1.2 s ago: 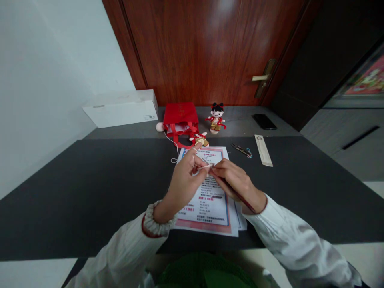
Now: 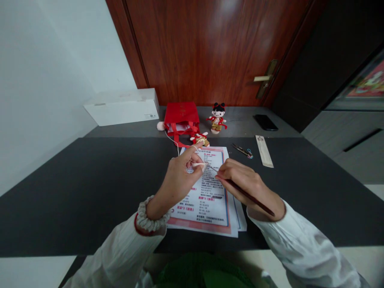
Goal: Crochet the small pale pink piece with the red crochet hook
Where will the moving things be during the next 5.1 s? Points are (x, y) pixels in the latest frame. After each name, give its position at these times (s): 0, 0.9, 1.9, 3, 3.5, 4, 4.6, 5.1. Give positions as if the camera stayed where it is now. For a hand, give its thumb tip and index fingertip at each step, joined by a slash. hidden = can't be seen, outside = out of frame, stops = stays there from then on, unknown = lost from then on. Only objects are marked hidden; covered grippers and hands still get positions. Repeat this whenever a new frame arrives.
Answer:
red crochet hook: (241, 190) (240, 197) (251, 181) (240, 170) (246, 169) (254, 181) (227, 201) (234, 198)
small pale pink crochet piece: (203, 167) (203, 169) (205, 180) (211, 178) (211, 179) (207, 174) (209, 164) (213, 161)
left hand: (202, 165)/(205, 144) (204, 166)/(207, 147) (208, 178)/(214, 162) (216, 177)/(219, 160) (215, 178)/(215, 154) (210, 172)/(210, 149) (212, 163)/(205, 138) (215, 163)/(203, 137)
right hand: (220, 181)/(222, 188) (222, 186)/(219, 192) (227, 185)/(233, 185) (227, 169)/(237, 172) (228, 170)/(236, 173) (225, 177)/(231, 181) (217, 184)/(211, 189) (216, 180)/(216, 184)

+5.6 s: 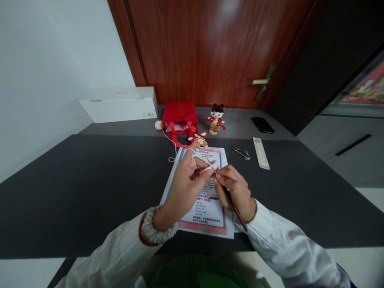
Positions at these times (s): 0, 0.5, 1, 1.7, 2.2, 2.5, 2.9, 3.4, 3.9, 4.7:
red crochet hook: (228, 196) (237, 193) (226, 201) (236, 192) (232, 193) (231, 193) (229, 196) (232, 195) (227, 199) (243, 161)
small pale pink crochet piece: (212, 167) (211, 167) (210, 164) (209, 166) (209, 163) (205, 164) (203, 167) (207, 167) (207, 161) (204, 172)
left hand: (213, 169)/(199, 139) (212, 170)/(192, 135) (212, 166)/(195, 133) (210, 168)/(196, 133) (210, 164)/(200, 131) (203, 159)/(198, 138) (202, 158)/(199, 139) (205, 157)/(201, 137) (206, 162)/(191, 131) (204, 171)/(202, 144)
right hand: (213, 182)/(213, 186) (216, 180)/(219, 182) (213, 185)/(211, 191) (220, 185)/(222, 183) (220, 185)/(222, 182) (218, 185)/(220, 184) (216, 188)/(215, 188) (218, 185)/(219, 185) (211, 185)/(211, 183) (224, 149)/(225, 169)

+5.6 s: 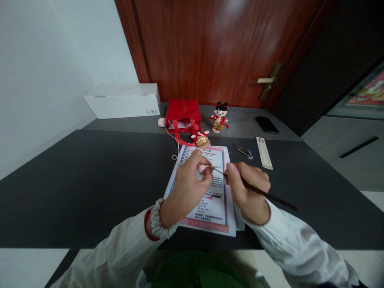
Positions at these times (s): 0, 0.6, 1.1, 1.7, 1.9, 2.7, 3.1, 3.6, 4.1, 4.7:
red crochet hook: (254, 189) (258, 172) (241, 164) (240, 168) (242, 169) (245, 171) (246, 171) (245, 177) (248, 181) (250, 180)
small pale pink crochet piece: (205, 169) (213, 178) (214, 184) (217, 183) (219, 184) (217, 178) (217, 177) (216, 178) (217, 178) (218, 181)
left hand: (206, 168)/(213, 144) (214, 175)/(215, 151) (216, 180)/(219, 160) (219, 180)/(221, 157) (221, 183)/(220, 157) (220, 177)/(217, 152) (219, 174)/(213, 148) (219, 177)/(208, 141) (219, 178)/(212, 140) (218, 177)/(215, 145)
right hand: (225, 167)/(231, 188) (231, 160)/(236, 180) (226, 155)/(236, 170) (229, 158)/(234, 170) (230, 165)/(237, 172) (229, 170)/(236, 173) (227, 168)/(233, 172) (229, 180)/(235, 178) (231, 183)/(237, 182) (234, 184)/(240, 182)

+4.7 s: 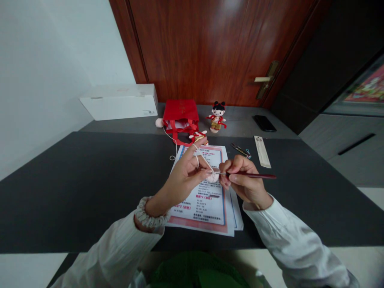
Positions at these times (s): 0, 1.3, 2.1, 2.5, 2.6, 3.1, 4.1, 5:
red crochet hook: (245, 174) (237, 163) (240, 168) (235, 165) (235, 165) (234, 164) (224, 196) (245, 180)
small pale pink crochet piece: (212, 177) (207, 171) (206, 177) (207, 173) (207, 172) (208, 170) (206, 166) (201, 176)
left hand: (213, 173)/(209, 139) (212, 168)/(201, 135) (209, 174)/(209, 142) (214, 174)/(208, 140) (214, 173)/(207, 140) (214, 173)/(207, 140) (215, 167)/(207, 140) (205, 177)/(209, 149)
right hand: (229, 178)/(235, 177) (224, 157)/(230, 165) (227, 164)/(233, 170) (222, 160)/(230, 169) (221, 160)/(228, 168) (222, 159)/(229, 164) (212, 178)/(208, 182) (225, 178)/(228, 178)

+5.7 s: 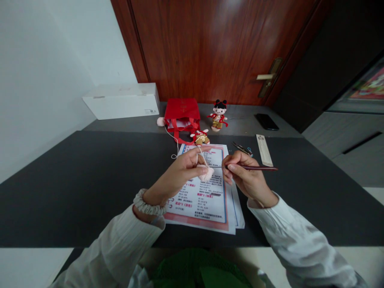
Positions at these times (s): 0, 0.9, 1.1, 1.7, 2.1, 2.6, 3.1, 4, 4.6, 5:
red crochet hook: (244, 167) (240, 164) (240, 164) (246, 169) (246, 177) (228, 189) (228, 187) (242, 164) (238, 163) (229, 189)
small pale pink crochet piece: (206, 173) (209, 171) (210, 170) (207, 168) (205, 167) (204, 160) (207, 161) (202, 158) (210, 167) (211, 165)
left hand: (211, 171)/(215, 148) (216, 169)/(211, 139) (214, 169)/(214, 144) (208, 165)/(209, 142) (208, 162)/(207, 143) (205, 157)/(206, 142) (211, 162)/(208, 141) (204, 156)/(202, 135) (213, 165)/(213, 144) (217, 163)/(216, 148)
right hand: (228, 166)/(232, 169) (223, 159)/(227, 166) (224, 159)/(226, 166) (224, 164)/(229, 168) (221, 168)/(225, 172) (213, 173)/(211, 179) (212, 172)/(208, 175) (221, 158)/(224, 166) (222, 159)/(226, 165) (216, 174)/(214, 177)

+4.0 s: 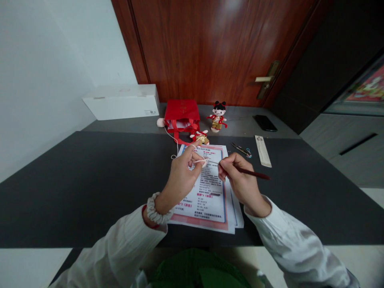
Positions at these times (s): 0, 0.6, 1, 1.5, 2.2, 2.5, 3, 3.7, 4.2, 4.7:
red crochet hook: (240, 170) (236, 169) (228, 193) (245, 174) (245, 176) (240, 172) (242, 172) (243, 182) (232, 193) (231, 189)
small pale pink crochet piece: (203, 163) (210, 172) (212, 170) (208, 176) (206, 187) (209, 182) (210, 176) (208, 172) (211, 170) (204, 163)
left hand: (204, 162)/(203, 142) (213, 170)/(213, 150) (217, 169)/(216, 154) (211, 174)/(215, 159) (209, 184)/(218, 172) (213, 179)/(217, 166) (213, 173)/(214, 168) (210, 168)/(211, 170) (217, 171)/(218, 162) (209, 162)/(209, 149)
right hand: (221, 164)/(223, 171) (221, 165)/(225, 170) (216, 179)/(214, 182) (227, 173)/(230, 173) (232, 179)/(235, 178) (229, 172)/(234, 176) (227, 170)/(232, 174) (222, 174)/(225, 177) (218, 182)/(213, 185) (216, 178)/(213, 182)

